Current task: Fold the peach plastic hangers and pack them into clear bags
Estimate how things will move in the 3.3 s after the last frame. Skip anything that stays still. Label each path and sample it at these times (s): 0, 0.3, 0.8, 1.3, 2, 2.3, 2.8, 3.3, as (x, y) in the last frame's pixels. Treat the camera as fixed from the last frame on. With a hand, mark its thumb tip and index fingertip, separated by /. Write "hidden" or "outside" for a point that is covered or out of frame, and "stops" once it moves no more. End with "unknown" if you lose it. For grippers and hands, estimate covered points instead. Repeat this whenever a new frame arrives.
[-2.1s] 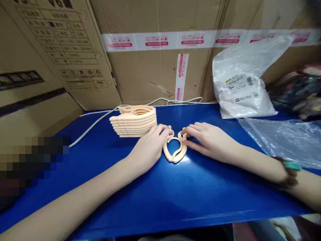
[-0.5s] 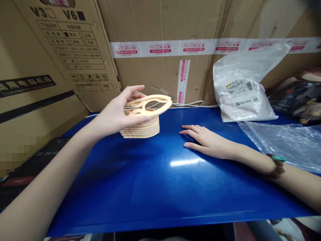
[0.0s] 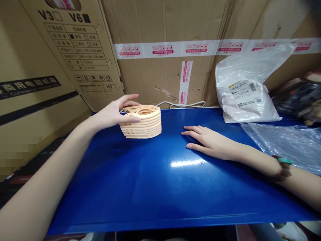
left hand: (141, 119)/(139, 96) (142, 120)/(142, 98) (137, 120)/(140, 100) (137, 120)/(140, 101) (128, 111)/(132, 105) (131, 110)/(132, 104) (128, 108)/(131, 104) (119, 91)/(123, 87)

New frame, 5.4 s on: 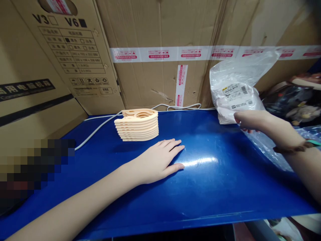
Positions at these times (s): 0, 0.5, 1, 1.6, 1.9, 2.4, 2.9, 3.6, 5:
clear plastic bag: (281, 149) (284, 149) (253, 150) (220, 169) (207, 162) (198, 153) (196, 151) (198, 150) (198, 152)
right hand: (243, 124)/(241, 126) (248, 127)/(247, 130) (212, 117)/(211, 117) (195, 155)/(184, 136) (187, 147)/(182, 140) (194, 142)/(189, 134) (188, 153)/(181, 135) (209, 135)/(214, 134) (190, 177)/(173, 147)

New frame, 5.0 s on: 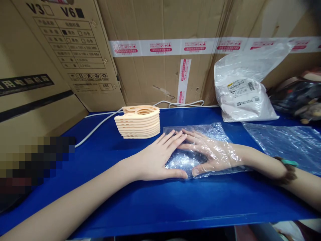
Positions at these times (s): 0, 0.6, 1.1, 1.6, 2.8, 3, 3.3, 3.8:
peach folding plastic hanger: (139, 112) (139, 112) (139, 112) (139, 111) (185, 144) (188, 141) (187, 141) (184, 145)
clear plastic bag: (202, 151) (203, 152) (203, 152) (202, 155) (203, 167) stops
left hand: (190, 181)/(185, 136) (190, 182)/(185, 135) (186, 161)/(192, 121) (141, 117)/(136, 106) (189, 167)/(177, 128) (188, 164)/(179, 125) (186, 163)/(179, 125) (186, 162)/(178, 132)
right hand: (193, 177)/(176, 146) (197, 166)/(180, 138) (215, 145)/(217, 148) (212, 143)/(221, 144) (194, 139)/(186, 128) (195, 133)/(189, 123) (195, 132)/(190, 126) (191, 164)/(179, 133)

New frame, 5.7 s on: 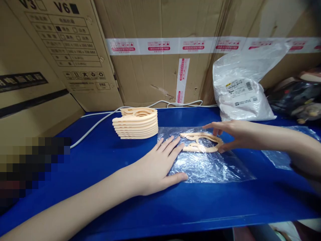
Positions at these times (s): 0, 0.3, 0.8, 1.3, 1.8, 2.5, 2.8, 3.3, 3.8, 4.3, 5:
peach folding plastic hanger: (202, 143) (179, 139) (176, 138) (178, 137) stops
peach folding plastic hanger: (136, 114) (136, 114) (136, 114) (136, 114) (136, 114) (136, 114) (140, 114) (140, 114) (151, 120) (175, 147) (184, 141)
left hand: (190, 178)/(185, 146) (190, 180)/(189, 147) (189, 179)/(196, 157) (188, 179)/(196, 161) (188, 178)/(196, 164) (155, 119)/(146, 101) (152, 122)/(142, 106) (150, 122)/(142, 107) (164, 135)/(154, 109) (185, 172)/(177, 131) (181, 162)/(178, 127)
right hand: (214, 144)/(203, 128) (194, 144)/(189, 127) (195, 143)/(185, 132) (194, 141)/(186, 131) (195, 140)/(185, 133) (197, 138)/(188, 130) (199, 136)/(191, 128) (200, 134)/(192, 127) (204, 129)/(194, 126) (196, 144)/(186, 143) (202, 131)/(195, 123)

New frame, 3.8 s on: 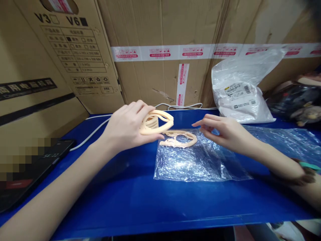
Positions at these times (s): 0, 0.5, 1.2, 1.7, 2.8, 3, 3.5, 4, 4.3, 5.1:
peach folding plastic hanger: (152, 123) (173, 147) (183, 141) (183, 143) (229, 132) (220, 143) (216, 155) (206, 160) (196, 160) (185, 160)
left hand: (164, 136)/(155, 112) (183, 170)/(176, 133) (180, 162)/(177, 129) (178, 158)/(177, 132) (179, 180)/(182, 145) (178, 180)/(180, 144) unknown
right hand: (202, 131)/(193, 128) (193, 145)/(184, 144) (199, 133)/(193, 125) (192, 153)/(185, 131) (229, 136)/(218, 121) (227, 153)/(208, 134) (227, 165)/(201, 131) (223, 166)/(199, 134) (213, 165)/(191, 136) (208, 163)/(188, 135)

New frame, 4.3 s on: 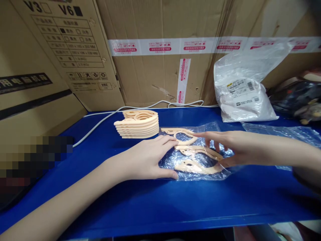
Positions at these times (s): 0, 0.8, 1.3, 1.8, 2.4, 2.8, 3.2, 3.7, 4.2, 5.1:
peach folding plastic hanger: (199, 160) (187, 160) (187, 159) (183, 161) stops
peach folding plastic hanger: (137, 116) (137, 116) (137, 116) (137, 116) (137, 116) (141, 117) (142, 117) (144, 116) (154, 123) (180, 143)
left hand: (180, 179)/(180, 144) (180, 177)/(181, 145) (180, 175)/(180, 138) (180, 175)/(181, 140) (158, 127)/(152, 105) (151, 126)/(142, 110) (152, 126)/(143, 111) (156, 125)/(148, 109) (167, 134)/(158, 114) (185, 165)/(182, 125)
right hand: (215, 164)/(192, 134) (210, 162)/(189, 134) (209, 161)/(190, 132) (211, 156)/(193, 133) (203, 145)/(197, 124) (201, 147)/(192, 132) (203, 156)/(194, 142) (202, 154)/(198, 143) (203, 154)/(200, 140) (195, 142)/(187, 123)

